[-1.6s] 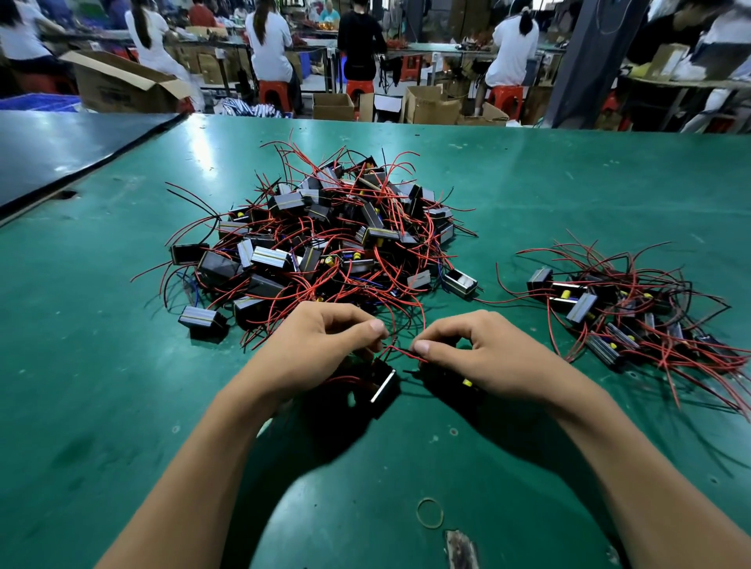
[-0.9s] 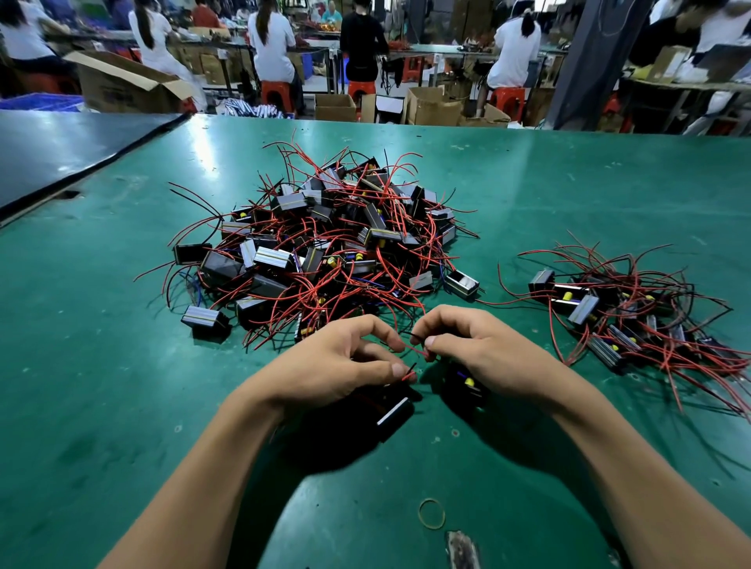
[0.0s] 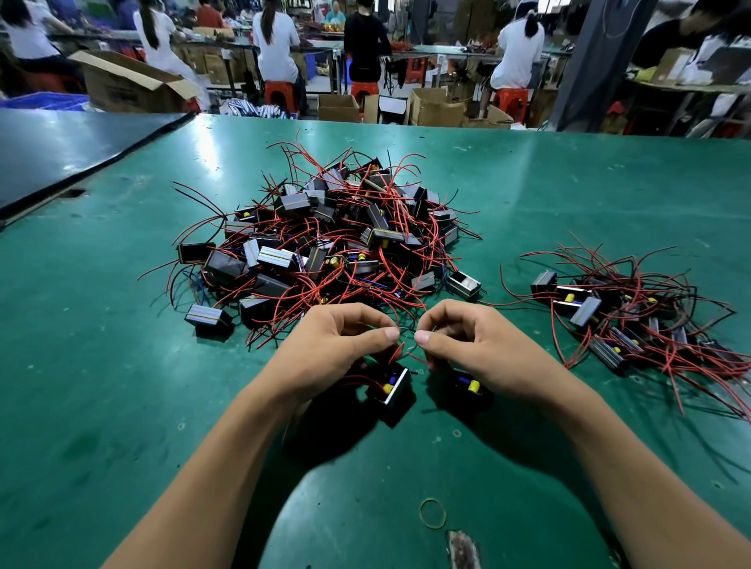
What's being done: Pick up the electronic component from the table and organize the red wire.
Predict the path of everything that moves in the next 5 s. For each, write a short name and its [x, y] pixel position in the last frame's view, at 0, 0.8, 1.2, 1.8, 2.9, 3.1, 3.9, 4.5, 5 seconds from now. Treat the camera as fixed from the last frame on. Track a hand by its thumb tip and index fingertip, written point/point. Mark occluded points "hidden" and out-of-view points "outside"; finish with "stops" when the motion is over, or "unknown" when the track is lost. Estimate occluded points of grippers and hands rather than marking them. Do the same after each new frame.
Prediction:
black electronic module with red wires: [391, 386] [383, 365] [390, 371] [387, 371] hidden hidden [378, 380] stops
left hand: [396, 335]/[396, 335] [398, 326]/[404, 324] [405, 336]/[406, 327] [405, 332]/[404, 332] [410, 326]/[413, 325] [409, 332]/[416, 325] [408, 339]/[412, 334] [401, 332]/[404, 332] [402, 334]/[406, 340]
right hand: [414, 334]/[420, 339] [414, 333]/[414, 333] [412, 332]/[414, 332] [410, 332]/[409, 326] [414, 308]/[416, 332] [412, 313]/[423, 339] [413, 336]/[413, 335] [409, 338]/[410, 342] [411, 331]/[408, 321]

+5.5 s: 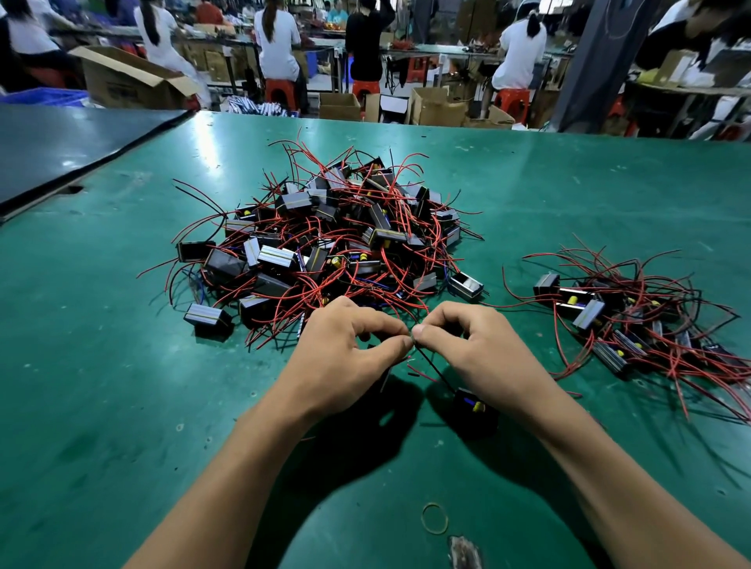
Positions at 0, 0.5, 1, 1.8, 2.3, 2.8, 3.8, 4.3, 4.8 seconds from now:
black electronic module with red wires: [375, 379] [375, 377] [375, 377] [386, 365] hidden hidden hidden hidden hidden
left hand: [407, 338]/[411, 332] [399, 328]/[401, 332] [404, 332]/[406, 336] [400, 330]/[409, 323] [416, 350]/[418, 327] [409, 349]/[414, 337] [408, 335]/[411, 333] stops
right hand: [411, 329]/[424, 348] [416, 335]/[412, 330] [413, 332]/[410, 313] [420, 318]/[425, 329] [431, 318]/[435, 335] [424, 349]/[424, 347] [417, 338]/[427, 338] [414, 339]/[420, 342] [413, 340]/[414, 342]

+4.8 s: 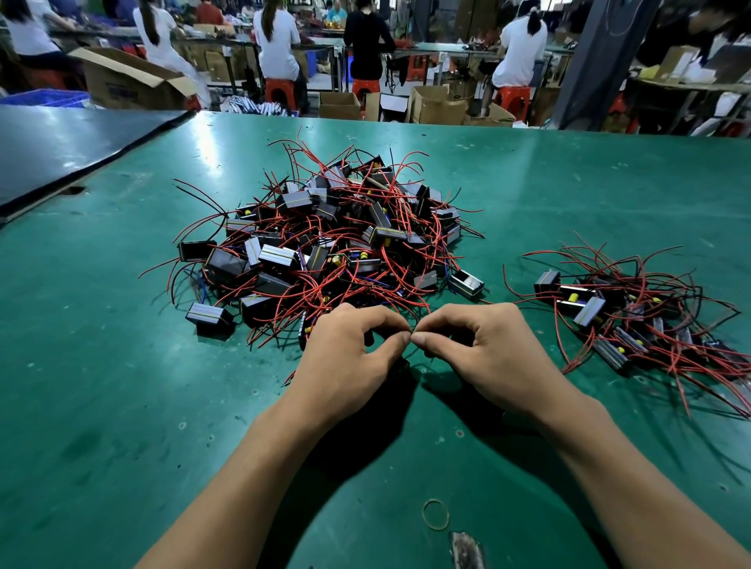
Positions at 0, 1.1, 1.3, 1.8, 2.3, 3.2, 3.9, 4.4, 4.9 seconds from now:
black electronic module with red wires: hidden [474, 412] [475, 412] [475, 401] [489, 417] [468, 392] [479, 406] stops
left hand: [406, 334]/[414, 327] [407, 341]/[413, 336] [405, 342]/[413, 339] [413, 333]/[413, 331] [416, 343]/[416, 335] [407, 327]/[409, 333] [416, 343]/[411, 347] [420, 337]/[422, 327] [412, 343]/[414, 337]
right hand: [414, 338]/[415, 339] [412, 350]/[424, 336] [412, 352]/[425, 336] [412, 331]/[424, 342] [412, 332]/[422, 349] [421, 336]/[414, 331] [412, 341]/[409, 333] [417, 322]/[427, 337] [418, 338]/[412, 329]

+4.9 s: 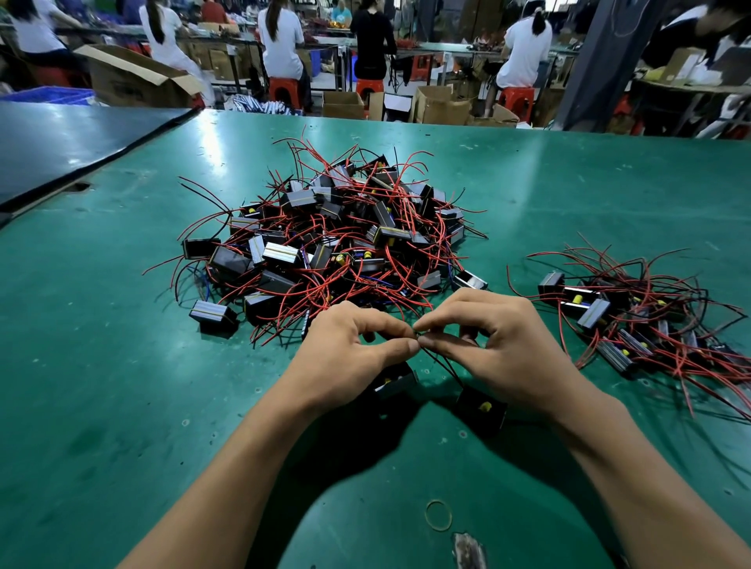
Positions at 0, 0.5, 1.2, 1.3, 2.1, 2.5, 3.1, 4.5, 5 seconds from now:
black electronic module with red wires: [393, 380] [396, 377] [397, 372] [397, 372] [394, 375] [400, 376] [394, 372] [406, 371] [413, 381]
black electronic module with red wires: [481, 407] [487, 410] [478, 397] [479, 398] [476, 395] [485, 404] [478, 401] [491, 405] [501, 408]
left hand: [416, 343]/[418, 337] [417, 341]/[419, 333] [414, 332]/[413, 327] [413, 333]/[412, 328] [412, 328]/[411, 332] [424, 338]/[422, 333] [414, 336]/[415, 331] [411, 350]/[408, 332] [401, 344]/[411, 345]
right hand: [422, 338]/[417, 329] [422, 336]/[423, 339] [422, 338]/[418, 324] [421, 338]/[415, 324] [416, 335]/[416, 334] [419, 328]/[428, 348] [420, 338]/[418, 332] [434, 326]/[440, 334] [429, 350]/[439, 353]

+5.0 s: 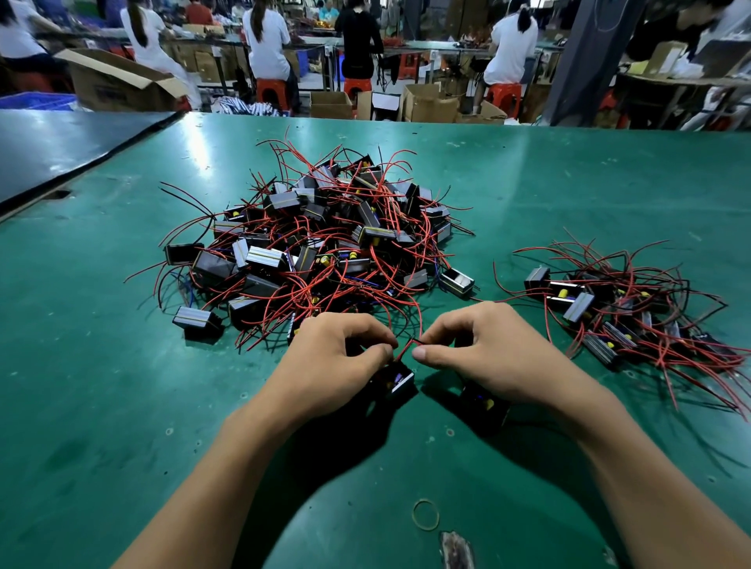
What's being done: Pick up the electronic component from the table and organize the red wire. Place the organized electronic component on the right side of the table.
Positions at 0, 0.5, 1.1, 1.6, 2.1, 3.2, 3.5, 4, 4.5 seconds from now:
black electronic module with red wires: [397, 380] [509, 257] [544, 286] [574, 311] stops
black electronic module with red wires: [485, 404] [522, 316] [537, 311] stops
black electronic module with red wires: [373, 235] [373, 235] [373, 235] [373, 235] [377, 225] [377, 321] [379, 328] [378, 341] [385, 335]
black electronic module with red wires: hidden hidden hidden hidden hidden hidden [422, 215] [433, 242] [424, 327]
left hand: [385, 344]/[395, 344] [368, 292]/[385, 300] [388, 323]/[396, 336] [386, 329]/[389, 337] [381, 323]/[383, 330] [376, 308]/[381, 296] [381, 312]/[385, 301] [384, 306]/[392, 322] [384, 316]/[390, 315]
right hand: [413, 349]/[423, 351] [530, 237]/[524, 250] [558, 264]/[614, 246] [415, 281]/[413, 258] [376, 226]/[374, 210] [376, 249]/[399, 241] [415, 203]/[427, 221] [440, 231]/[418, 257] [425, 312]/[414, 321]

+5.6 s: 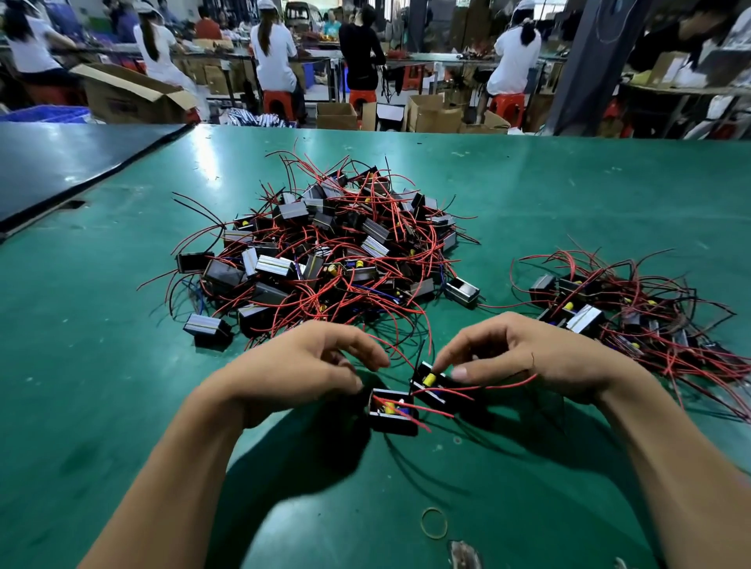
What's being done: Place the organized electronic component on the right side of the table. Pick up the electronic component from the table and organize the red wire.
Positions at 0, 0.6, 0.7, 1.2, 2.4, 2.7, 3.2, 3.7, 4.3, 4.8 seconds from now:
black electronic module with red wires: [393, 413] [403, 415] [408, 417] [413, 425] [379, 416] [382, 410] [359, 398] [364, 395] [370, 392] [366, 371]
black electronic module with red wires: [437, 386] hidden hidden hidden [439, 389] [431, 388] [468, 387] [469, 398] [471, 390] [472, 390]
left hand: [370, 387]/[387, 372] [395, 429]/[395, 408] [392, 443]/[400, 408] [370, 434]/[401, 407] [383, 433]/[383, 395] [395, 421]/[393, 393] [378, 383]/[374, 373] [382, 372]/[384, 363] [398, 366]/[402, 348] [395, 325]/[397, 322]
right hand: [448, 376]/[433, 370] [407, 404]/[409, 395] [408, 401]/[411, 394] [411, 407]/[410, 397] [445, 370]/[409, 364] [428, 395]/[422, 372] [446, 379]/[480, 369] [415, 356]/[407, 340] [426, 335]/[439, 332] [421, 342]/[430, 333]

